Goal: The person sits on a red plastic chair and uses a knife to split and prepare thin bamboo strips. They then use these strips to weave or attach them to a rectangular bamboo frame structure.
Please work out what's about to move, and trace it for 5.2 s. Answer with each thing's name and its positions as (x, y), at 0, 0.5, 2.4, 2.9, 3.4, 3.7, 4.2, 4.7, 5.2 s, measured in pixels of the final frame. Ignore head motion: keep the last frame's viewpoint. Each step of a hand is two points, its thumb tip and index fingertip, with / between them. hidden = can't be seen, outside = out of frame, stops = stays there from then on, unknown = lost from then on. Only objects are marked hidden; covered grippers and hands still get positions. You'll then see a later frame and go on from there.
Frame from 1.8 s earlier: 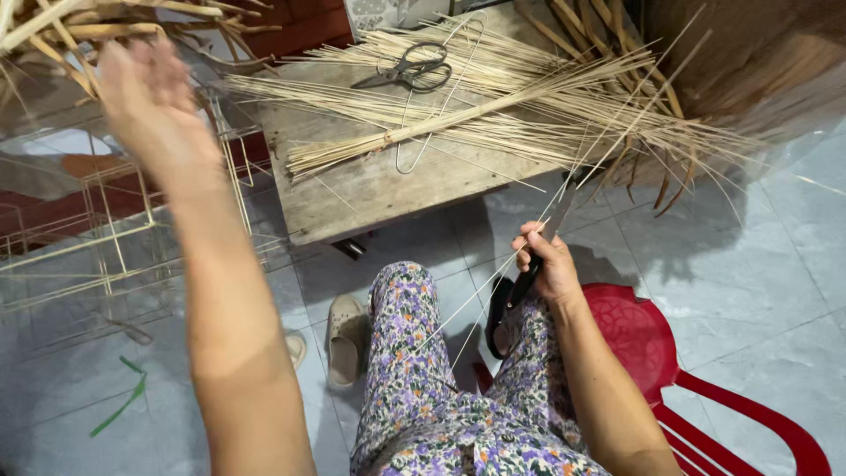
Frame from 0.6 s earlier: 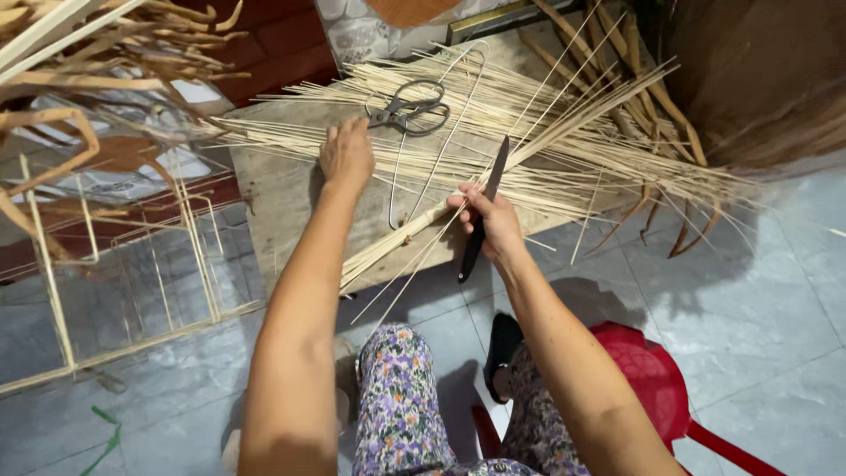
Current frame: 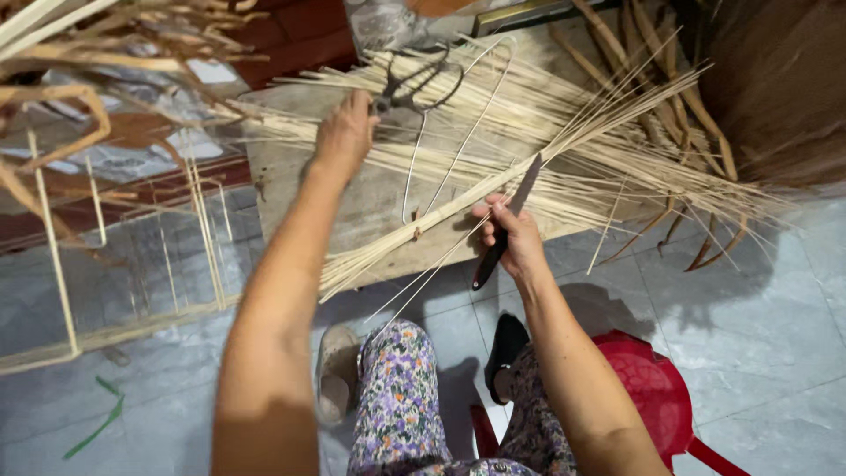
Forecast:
black-handled knife: (508, 221) (511, 223) (513, 230) (514, 237) (518, 230) (486, 218) (431, 215) (503, 261) (554, 286)
black scissors: (400, 89) (322, 184) (344, 194) stops
thick bundle of bamboo strips: (505, 180) (505, 180) (505, 180) (505, 180) (505, 180) (505, 180) (519, 166) (514, 198) (565, 225)
pair of thin bamboo strips: (496, 209) (503, 208) (497, 233) (502, 234) (502, 234) (477, 234) (359, 180) (363, 175) (362, 182)
brown fibre tie: (416, 229) (416, 229) (416, 229) (416, 229) (416, 229) (416, 229) (421, 223) (471, 276) (518, 303)
left hand: (379, 119)/(366, 103) (305, 152)/(314, 147) unknown
right hand: (498, 203)/(491, 199) (503, 205)/(496, 200) (505, 214)/(499, 206) (505, 216)/(499, 208) (508, 208)/(501, 201) (475, 203)/(463, 194) (422, 225)/(427, 204) (480, 251)/(487, 244) (530, 277)/(535, 266)

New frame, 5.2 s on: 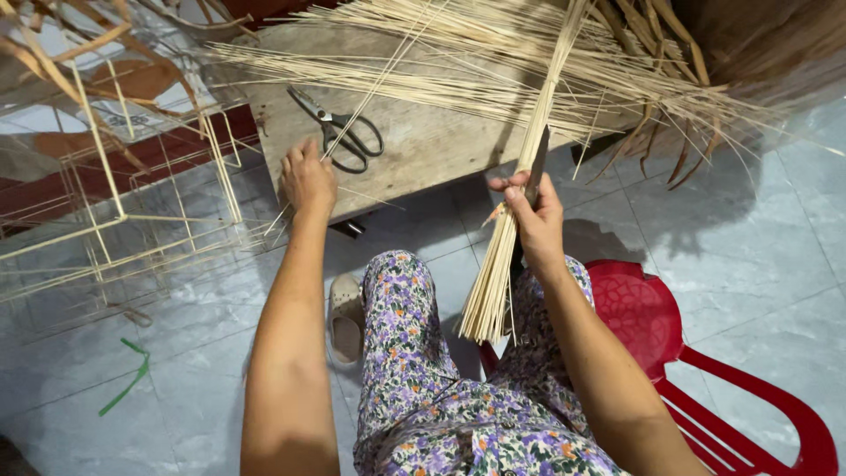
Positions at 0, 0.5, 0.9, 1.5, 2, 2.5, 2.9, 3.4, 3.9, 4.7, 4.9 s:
black-handled knife: (531, 196) (501, 234) (568, 246) (559, 274) (544, 275) (559, 256) (555, 254) (542, 254) (549, 242) (583, 238) (578, 235)
thick bundle of bamboo strips: (535, 139) (490, 167) (470, 181) (482, 197) (492, 201) (500, 197) (493, 194) (481, 187) (460, 186) (449, 189) (411, 183)
pair of thin bamboo strips: (346, 127) (341, 156) stops
brown fibre tie: (498, 210) (463, 250) (461, 231) (478, 237) (479, 246) (487, 248) (482, 239) (474, 232) (461, 220) (592, 184) hidden
left hand: (330, 162)/(316, 139) (468, 275)/(473, 247) (459, 285)/(461, 246) (471, 298)/(468, 247) (484, 303)/(463, 244) (479, 297)/(472, 245) (475, 290)/(466, 242) (469, 285)/(449, 234) (455, 274)/(448, 229) (436, 274)/(454, 252) (423, 266)/(426, 245)
right hand: (508, 190)/(512, 181) (470, 240)/(504, 179) (540, 237)/(534, 211) (510, 269)/(513, 255) (500, 263)/(506, 258) (515, 256)/(517, 252) (507, 257)/(512, 255) (500, 248)/(503, 242) (515, 239)/(518, 224) (593, 194)/(587, 192) (574, 197)/(571, 203)

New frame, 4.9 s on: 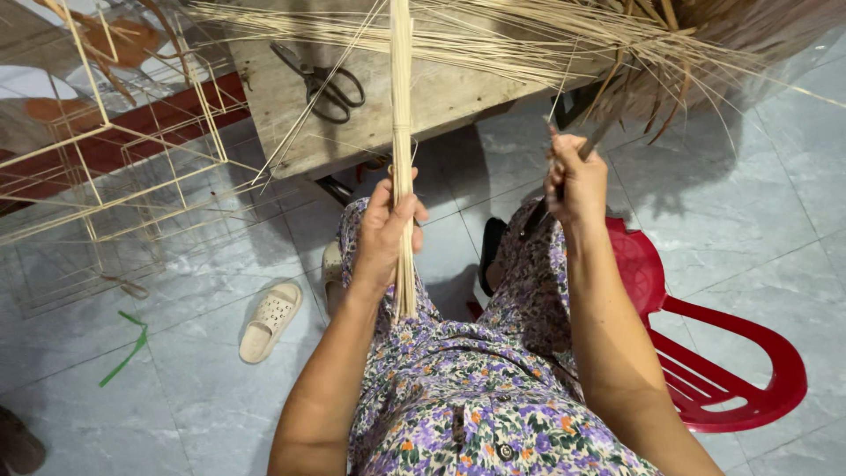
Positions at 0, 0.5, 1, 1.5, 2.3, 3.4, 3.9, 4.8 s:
black-handled knife: (566, 178) (518, 178) (499, 181) (512, 171) (529, 163) (510, 190) (548, 154) (521, 160)
thick bundle of bamboo strips: (402, 130) (445, 131) (460, 134) (460, 132) (477, 133) (458, 135) (467, 135) (480, 129)
left hand: (413, 199)/(415, 181) (451, 217)/(440, 196) (442, 215)/(465, 208) (461, 220)/(453, 210) (463, 214)/(471, 199) (456, 190)/(460, 188) (451, 181)/(464, 168) (459, 188)/(460, 160)
right hand: (562, 140)/(559, 147) (495, 165)/(489, 147) (462, 187)/(461, 159) (480, 161)/(479, 147) (497, 150)/(498, 153) (486, 192)/(484, 189) (522, 159)/(517, 149) (483, 170)/(488, 170)

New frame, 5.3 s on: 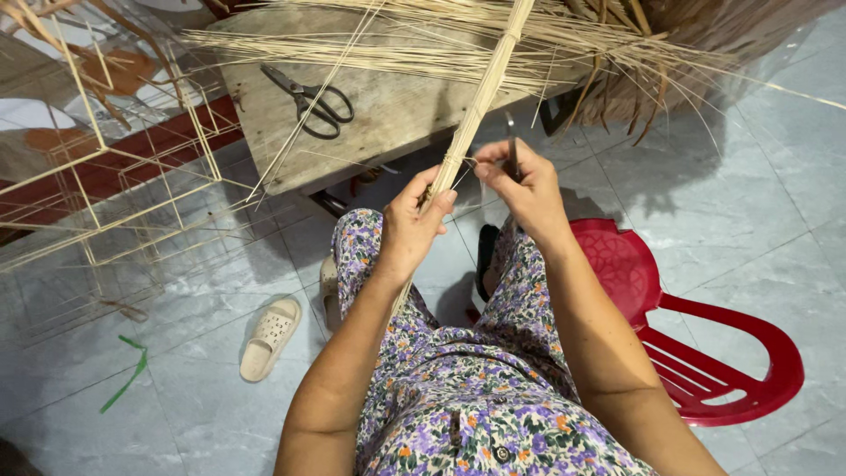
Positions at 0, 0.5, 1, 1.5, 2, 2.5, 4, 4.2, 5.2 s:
black-handled knife: (513, 165) (533, 163) (593, 124) (572, 136) (653, 136) (575, 143) (544, 137) (567, 111) (539, 109)
thick bundle of bamboo strips: (467, 132) (507, 127) (534, 132) (520, 138) (456, 100) (477, 118) (484, 134) (498, 132) (428, 132)
left hand: (452, 193)/(448, 167) (443, 202)/(438, 167) (444, 203)/(434, 180) (433, 194)/(429, 167) (399, 195)/(402, 181) (419, 224)/(422, 210) (443, 216)/(448, 226) (440, 223)/(455, 234) (416, 201)/(433, 210)
right hand: (479, 173)/(482, 161) (502, 154)/(503, 159) (562, 108)/(561, 114) (536, 128)/(535, 132) (643, 97)/(640, 104) (552, 111)/(550, 98) (519, 121)/(518, 118) (541, 93)/(541, 92) (528, 97)/(521, 99)

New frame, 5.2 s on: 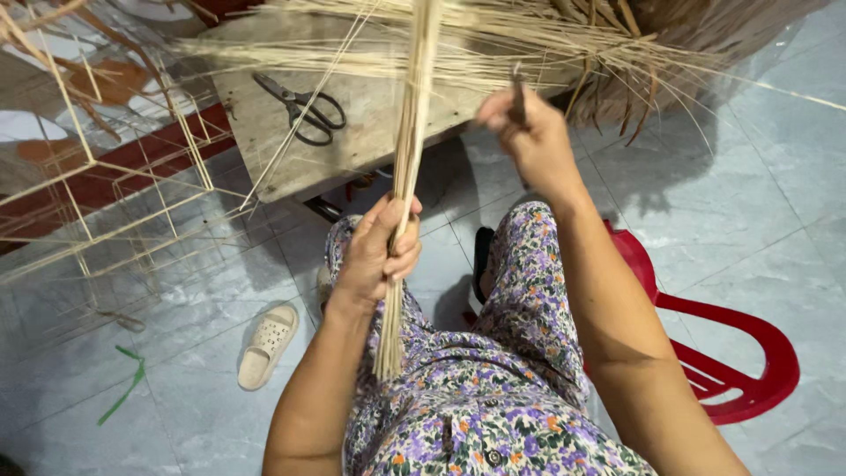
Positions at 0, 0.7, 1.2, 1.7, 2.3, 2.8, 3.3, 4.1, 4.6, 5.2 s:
black-handled knife: (520, 111) (498, 154) (402, 142) stops
thick bundle of bamboo strips: (411, 139) (324, 142) (321, 143) (325, 136) (329, 130) (325, 127) (319, 132) (327, 140) (349, 168) (321, 169)
slim bunch of bamboo strips: (403, 66) (403, 66) (403, 66) (403, 66) (404, 62) (433, 2) outside (526, 34) (381, 64) (393, 83)
left hand: (403, 207)/(420, 215) (335, 198)/(353, 195) (344, 223)/(364, 218) (341, 213)/(363, 208) (345, 205)/(367, 198) (338, 164)/(362, 164) (337, 170)/(355, 174) (348, 180)/(367, 189) (361, 206)/(384, 213) (335, 214)/(359, 221)
right hand: (509, 101)/(502, 102) (480, 165)/(477, 141) (376, 151)/(366, 130) (403, 94)/(406, 66) (411, 77)/(417, 68) (419, 31)/(424, 39) outside (526, 58)/(516, 70) (385, 93)/(380, 107) (396, 118)/(398, 132)

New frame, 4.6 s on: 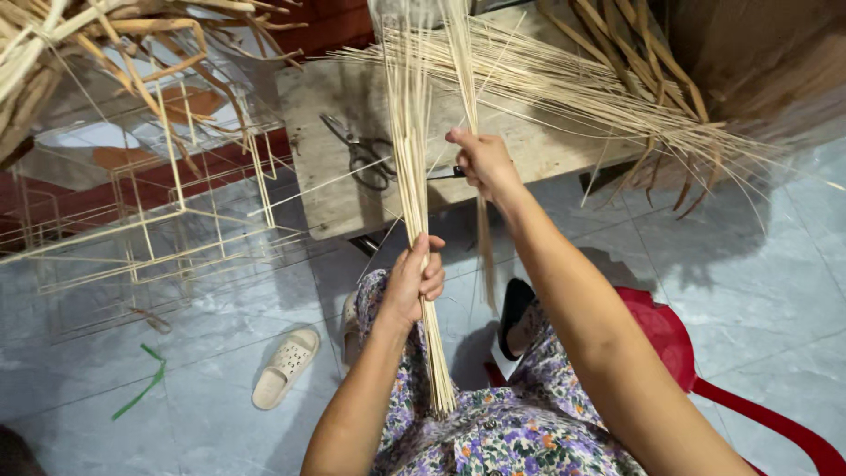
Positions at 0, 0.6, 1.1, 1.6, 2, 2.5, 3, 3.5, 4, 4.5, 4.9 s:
thick bundle of bamboo strips: (414, 198) (389, 198) (363, 187) (486, 202) (459, 54) (423, 57) (430, 59) (439, 57) (464, 70) (445, 100) (425, 159)
slim bunch of bamboo strips: (471, 112) (467, 122) (458, 111) (604, 138) (658, 17) (516, 18) (498, 24) (500, 26) (547, 51) (520, 96) (494, 169)
left hand: (419, 236)/(440, 246) (396, 242)/(417, 251) (385, 248)/(410, 245) (486, 243)/(500, 258) (480, 83)/(478, 76) (445, 90)/(445, 89) (450, 88)/(453, 91) (454, 90)/(455, 87) (474, 98)/(475, 95) (450, 148)/(453, 136) (440, 216)/(449, 210)
right hand: (457, 131)/(448, 142) (456, 150)/(456, 163) (442, 138)/(436, 141) (562, 156)/(546, 160) (594, 3)/(566, 16) (472, 56)/(455, 55) (463, 67)/(448, 65) (462, 72)/(450, 69) (493, 71)/(474, 68) (471, 122)/(454, 126) (455, 195)/(438, 188)

